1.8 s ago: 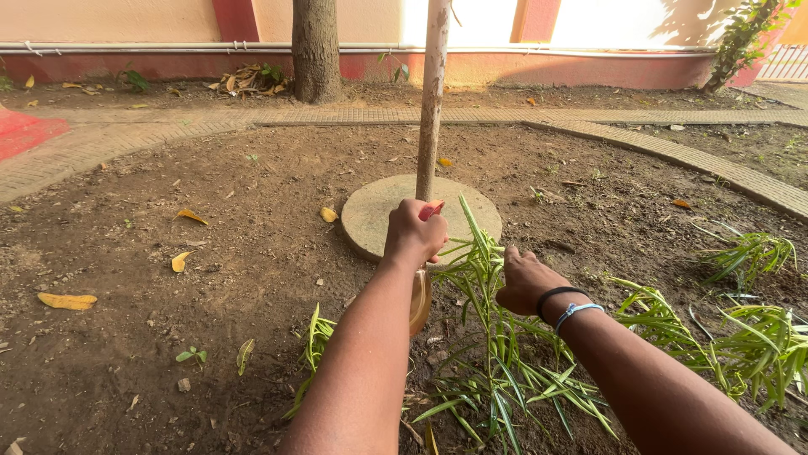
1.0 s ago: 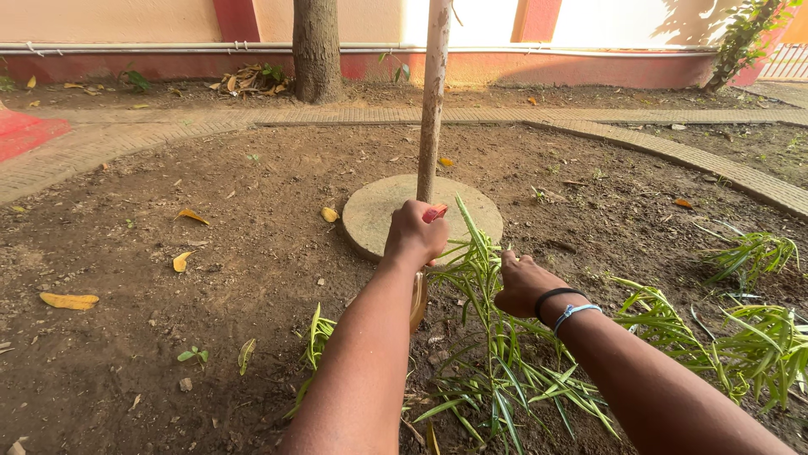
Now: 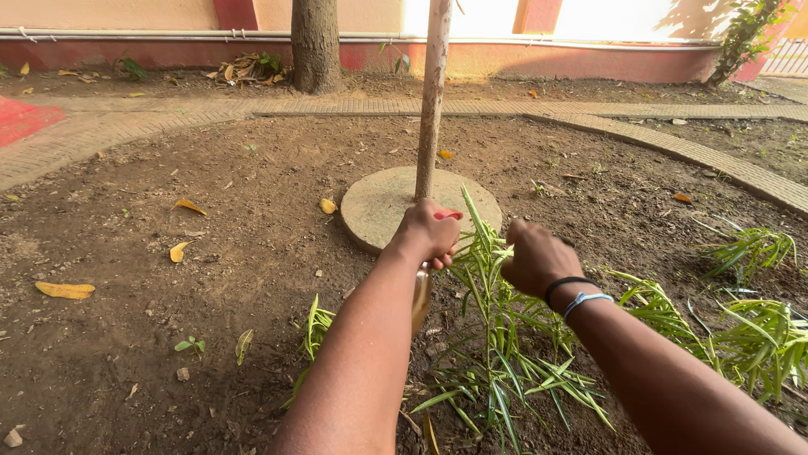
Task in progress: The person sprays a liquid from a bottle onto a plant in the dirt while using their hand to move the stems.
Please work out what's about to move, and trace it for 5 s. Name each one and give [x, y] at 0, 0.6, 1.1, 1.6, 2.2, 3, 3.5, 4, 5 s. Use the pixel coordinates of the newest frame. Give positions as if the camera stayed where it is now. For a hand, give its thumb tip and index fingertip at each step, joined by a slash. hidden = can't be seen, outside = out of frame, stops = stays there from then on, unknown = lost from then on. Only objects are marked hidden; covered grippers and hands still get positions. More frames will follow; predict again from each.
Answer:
orange spray bottle with red nozzle: [422, 283] [522, 234] [577, 282] [588, 341] [573, 342] [554, 338] [538, 343] [532, 343] [588, 342]
tall green narrow-leaved plant: [489, 293] [489, 293] [489, 293] [496, 294] [491, 297] [492, 300] [491, 316] [487, 319] [491, 299]
left hand: [445, 228]/[457, 227] [563, 190]/[548, 154] [560, 181]/[546, 203] [447, 237]/[445, 237] [457, 253]/[466, 252] [465, 234]/[465, 236] [463, 234]/[465, 240] [462, 231]/[463, 240] [453, 238]/[438, 216]
right hand: [519, 265]/[517, 248] [522, 189]/[535, 167] [560, 249]/[552, 227] [553, 283]/[544, 290] [525, 278]/[521, 288] [508, 289]/[496, 285] [486, 297]/[476, 305] [479, 290]/[471, 295] [539, 279]/[531, 281]

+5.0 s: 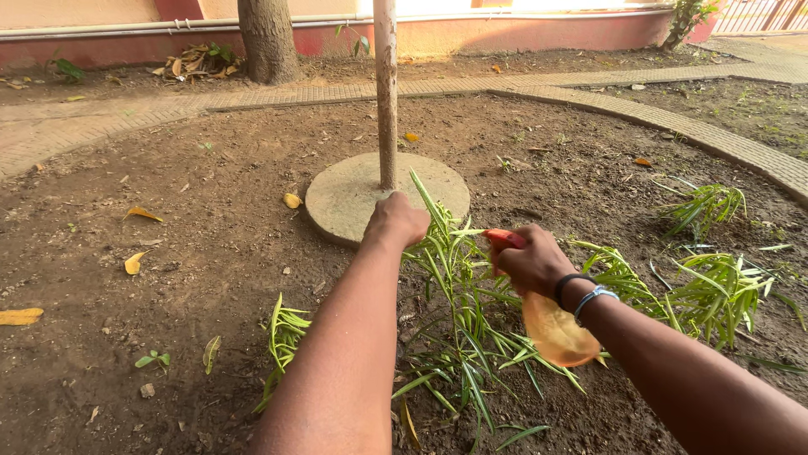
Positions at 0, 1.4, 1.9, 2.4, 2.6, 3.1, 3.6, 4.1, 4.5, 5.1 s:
orange spray bottle with red nozzle: [548, 313] [528, 314] [508, 316] [463, 283] [446, 255] [370, 244] [375, 315] [365, 320] [362, 320] [396, 300]
left hand: [411, 224]/[397, 202] [422, 234]/[418, 242] [432, 227]/[425, 247] [445, 209]/[442, 217] [450, 217]/[462, 184] [407, 193]/[409, 182] [415, 251]/[426, 241] [396, 266]/[406, 269] [395, 264]/[396, 259] [430, 246]/[427, 239]
right hand: [498, 257]/[491, 259] [473, 260]/[463, 252] [456, 264]/[451, 265] [452, 230]/[454, 225] [451, 196]/[454, 193] [430, 151]/[422, 160] [525, 263]/[534, 271] [512, 266]/[521, 276] [508, 272]/[516, 286] [491, 233]/[483, 247]

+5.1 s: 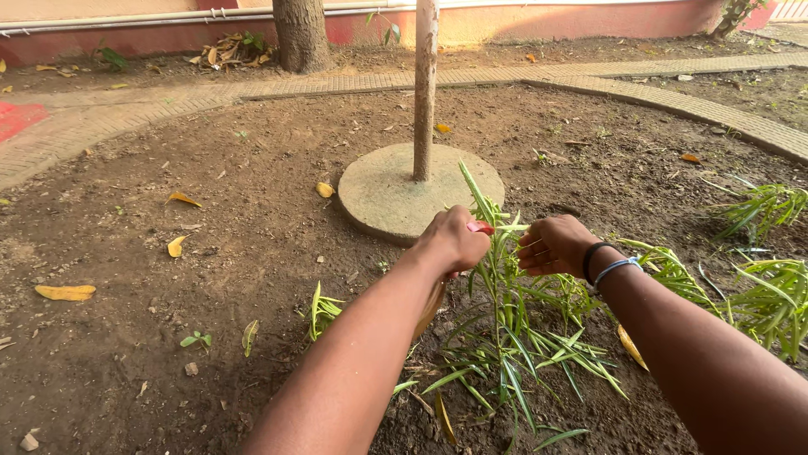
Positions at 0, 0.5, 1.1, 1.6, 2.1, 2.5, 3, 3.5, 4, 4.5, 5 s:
orange spray bottle with red nozzle: [434, 296] [445, 297] [451, 308] [445, 301] [428, 293] [420, 293] [449, 284] [547, 243] [584, 322] [575, 329] [569, 328]
left hand: [471, 242]/[467, 235] [482, 244]/[482, 238] [488, 258]/[481, 243] [478, 229]/[478, 234] [457, 225]/[462, 235] [449, 228]/[452, 236] [476, 214]/[466, 209] [602, 179]/[569, 199] [493, 242]/[499, 234] [485, 234]/[493, 238] [496, 231]/[498, 233]
right hand: [531, 230]/[521, 245] [537, 214]/[523, 240] [540, 212]/[531, 237] [537, 215]/[531, 242] [537, 220]/[534, 245] [530, 221]/[530, 246] [484, 240]/[480, 217] [546, 176]/[548, 166] [553, 269]/[535, 239] [531, 270]/[523, 269] [525, 268]/[520, 272]

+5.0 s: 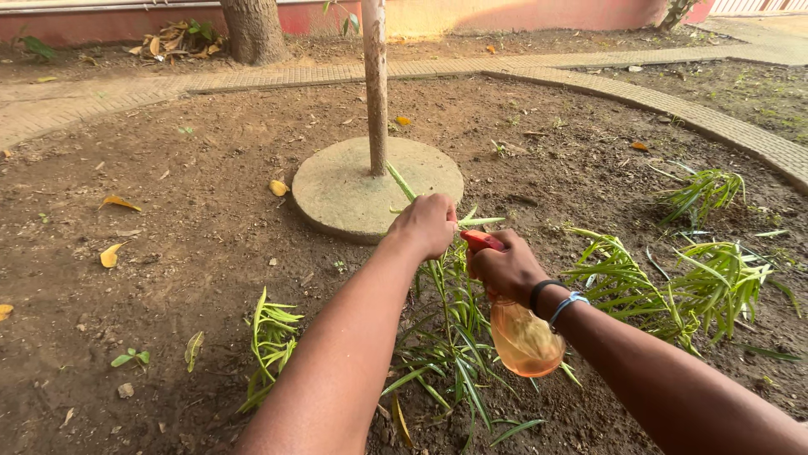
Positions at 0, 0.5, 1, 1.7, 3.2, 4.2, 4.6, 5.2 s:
orange spray bottle with red nozzle: [519, 318] [518, 321] [513, 317] [525, 314] [517, 315] [530, 334] [517, 340] [491, 340]
tall green narrow-leaved plant: [447, 278] [448, 275] [443, 278] [450, 280] [450, 289] [444, 279] [440, 279] [441, 255]
left hand: [447, 224]/[449, 225] [440, 224]/[447, 217] [449, 216]/[441, 220] [444, 224]/[450, 219] [437, 228]/[439, 223] [429, 219]/[383, 205] [403, 254]/[408, 260] [408, 258]/[408, 267]
right hand: [476, 260]/[471, 265] [467, 251]/[471, 264] [465, 247]/[457, 255] [470, 253]/[474, 261] [482, 257]/[469, 258] [482, 279]/[466, 281] [464, 290]/[446, 268] [434, 288]/[414, 271]

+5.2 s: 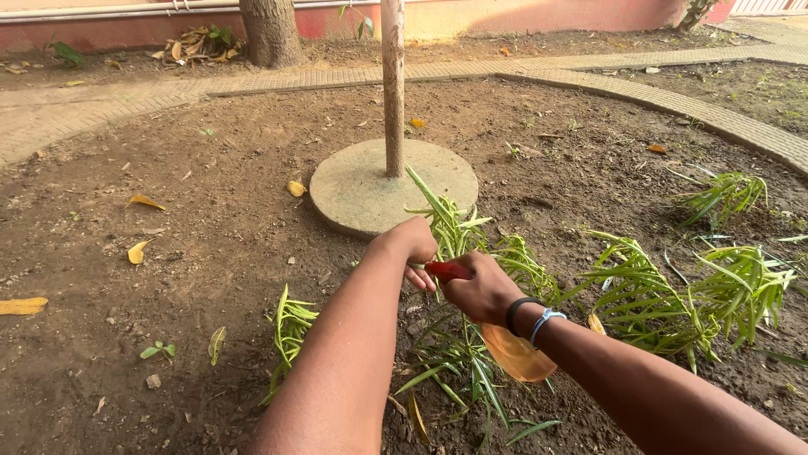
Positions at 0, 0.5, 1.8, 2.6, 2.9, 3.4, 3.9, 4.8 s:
orange spray bottle with red nozzle: [506, 339] [550, 343] [539, 333] [528, 299] [538, 322] [559, 313] [570, 321] [436, 259]
tall green narrow-leaved plant: [457, 255] [462, 280] [470, 278] [462, 270] [459, 270] [460, 268] [461, 269] [477, 294]
left hand: [425, 258]/[424, 267] [405, 259]/[400, 260] [466, 298]/[432, 275] [452, 246]/[439, 241] [437, 247]/[435, 239] [445, 249]/[424, 228] [452, 250]/[427, 229] [464, 218]/[459, 209]
right hand: [450, 287]/[431, 271] [491, 289]/[469, 277] [489, 282]/[489, 285] [502, 250]/[491, 236] [500, 253]/[490, 243] [537, 246]/[521, 244] [538, 255]/[525, 250] [427, 167]/[455, 177]

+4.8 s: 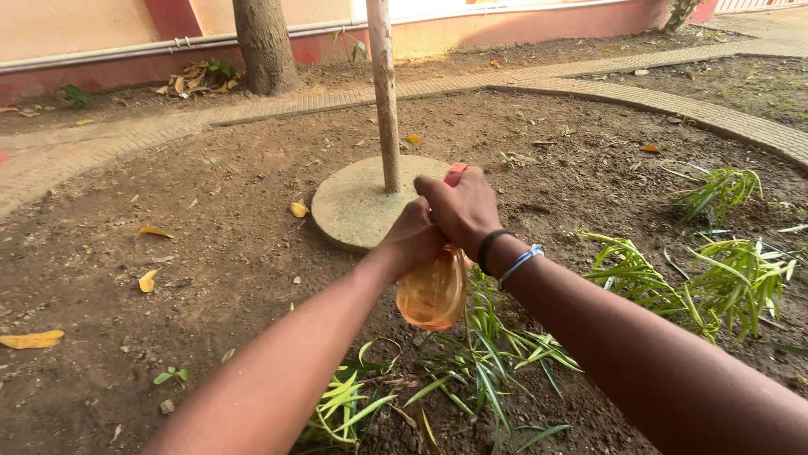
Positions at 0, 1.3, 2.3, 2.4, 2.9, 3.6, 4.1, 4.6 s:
orange spray bottle with red nozzle: [434, 270] [383, 356] [380, 355] [380, 354] [392, 352] [408, 354] [414, 359] [401, 362]
tall green narrow-leaved plant: [477, 303] [463, 287] [461, 287] [461, 287] [464, 287] [476, 279] [469, 273] [467, 287]
left hand: [460, 229]/[455, 220] [426, 280]/[422, 296] [426, 293]/[432, 299] [427, 296]/[434, 300] [436, 292]/[447, 300] [457, 300]/[461, 313] [464, 303]/[467, 318] [442, 302]/[446, 312]
right hand: [420, 181]/[448, 190] [487, 243]/[489, 268] [483, 258]/[489, 279] [482, 258]/[490, 278] [477, 305]/[468, 296] [500, 301]/[498, 301] [496, 304]/[491, 301] [505, 301]/[496, 294]

